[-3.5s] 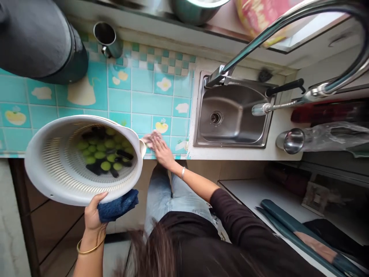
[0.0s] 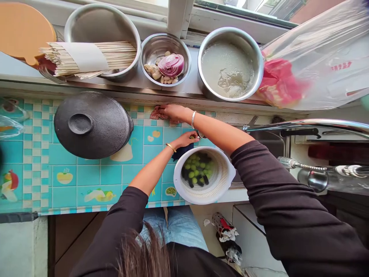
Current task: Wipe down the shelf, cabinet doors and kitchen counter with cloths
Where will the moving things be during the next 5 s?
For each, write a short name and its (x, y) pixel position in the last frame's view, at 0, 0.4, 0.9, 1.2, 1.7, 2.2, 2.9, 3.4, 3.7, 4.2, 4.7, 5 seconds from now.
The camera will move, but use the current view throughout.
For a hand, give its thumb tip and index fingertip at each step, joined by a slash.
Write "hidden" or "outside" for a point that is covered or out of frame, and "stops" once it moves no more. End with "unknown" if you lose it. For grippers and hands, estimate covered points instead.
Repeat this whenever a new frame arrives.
dark blue cloth: (181, 152) (176, 156) (124, 213) (109, 221) (107, 211) (118, 211) (113, 215) (102, 229) (100, 233) (82, 246) (81, 252) (88, 253)
pink cloth: hidden (159, 113) (163, 117) (143, 160) (160, 133) (158, 130) (156, 125) (118, 181) (144, 145) (157, 180) (115, 194) (131, 190)
small steel cup: (199, 134) (206, 129) stops
left hand: (200, 140)/(198, 140) (174, 144)/(173, 143) (117, 199)/(116, 199) (104, 206)/(105, 204) (103, 196)/(104, 195) (116, 196)/(115, 196) (109, 200)/(109, 199) (97, 214)/(98, 212) (95, 218)/(96, 215) (77, 230)/(78, 228) (74, 237)/(75, 235) (82, 238)/(83, 235)

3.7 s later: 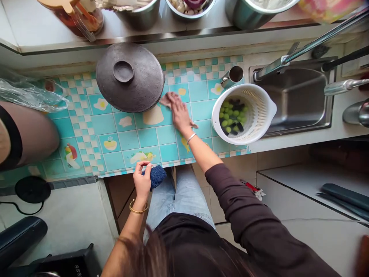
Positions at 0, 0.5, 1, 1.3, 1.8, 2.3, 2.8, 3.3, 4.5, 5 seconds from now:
dark blue cloth: (157, 176) (143, 191) (145, 193) (150, 194) (151, 190) (150, 189) (152, 189) (154, 190) (170, 164) (169, 163)
pink cloth: (173, 105) (189, 138) (155, 154) (167, 151) (168, 152) (167, 151) (166, 147) (172, 158) (175, 154) (175, 154)
left hand: (150, 164)/(149, 164) (135, 179)/(135, 179) (136, 182)/(136, 183) (142, 183)/(142, 183) (143, 179)/(143, 179) (142, 179)/(141, 178) (144, 179)/(143, 179) (147, 178)/(146, 178) (166, 152)/(165, 155) (164, 150)/(162, 152)
right hand: (174, 112)/(170, 103) (182, 146)/(188, 137) (170, 159)/(161, 150) (169, 156)/(163, 147) (170, 157)/(163, 150) (170, 159)/(163, 152) (170, 157)/(163, 149) (173, 161)/(166, 154) (170, 150)/(171, 151) (168, 149)/(170, 151)

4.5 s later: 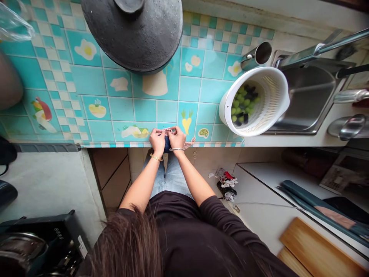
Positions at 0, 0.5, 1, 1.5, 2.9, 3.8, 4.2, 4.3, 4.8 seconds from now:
pink cloth: (173, 134) (173, 134) (172, 134) (172, 130) (171, 131) (171, 130) (170, 126) (170, 128) (180, 132)
left hand: (164, 130)/(162, 133) (162, 128)/(159, 130) (162, 128)/(160, 130) (162, 129)/(160, 130) (161, 124)/(159, 126) (160, 124)/(158, 125) (160, 122)/(158, 124) (160, 125)/(158, 127) (170, 124)/(163, 117)
right hand: (168, 129)/(169, 130) (167, 127)/(168, 130) (168, 126)/(170, 130) (168, 126)/(170, 130) (168, 123)/(169, 127) (167, 123)/(169, 127) (167, 121)/(169, 126) (168, 121)/(169, 126) (190, 140)/(188, 133)

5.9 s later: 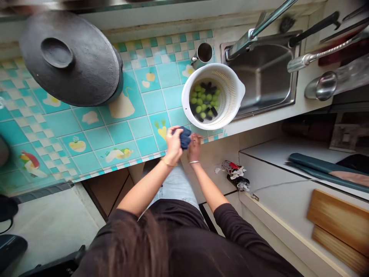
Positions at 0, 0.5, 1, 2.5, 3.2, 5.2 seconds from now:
dark blue cloth: (184, 138) (208, 133) stops
pink cloth: hidden hidden hidden hidden (100, 158) (133, 111)
left hand: (182, 128)/(178, 127) (202, 137)/(198, 128) (178, 152)/(178, 145) (84, 159)/(84, 155) (94, 158)/(101, 150) (134, 111)/(134, 99)

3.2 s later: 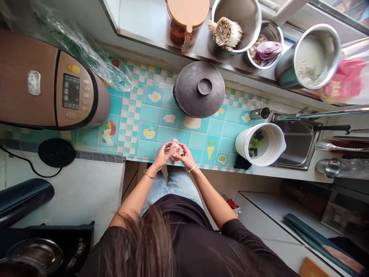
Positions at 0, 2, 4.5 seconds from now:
pink cloth: (175, 151) (198, 125) (122, 90)
clear plastic bag: (89, 50) (89, 50) (37, 9)
left hand: (175, 149)/(173, 144) (204, 127)/(205, 118) outside
right hand: (173, 154)/(176, 146) (198, 125)/(202, 118) (109, 98)/(106, 86)

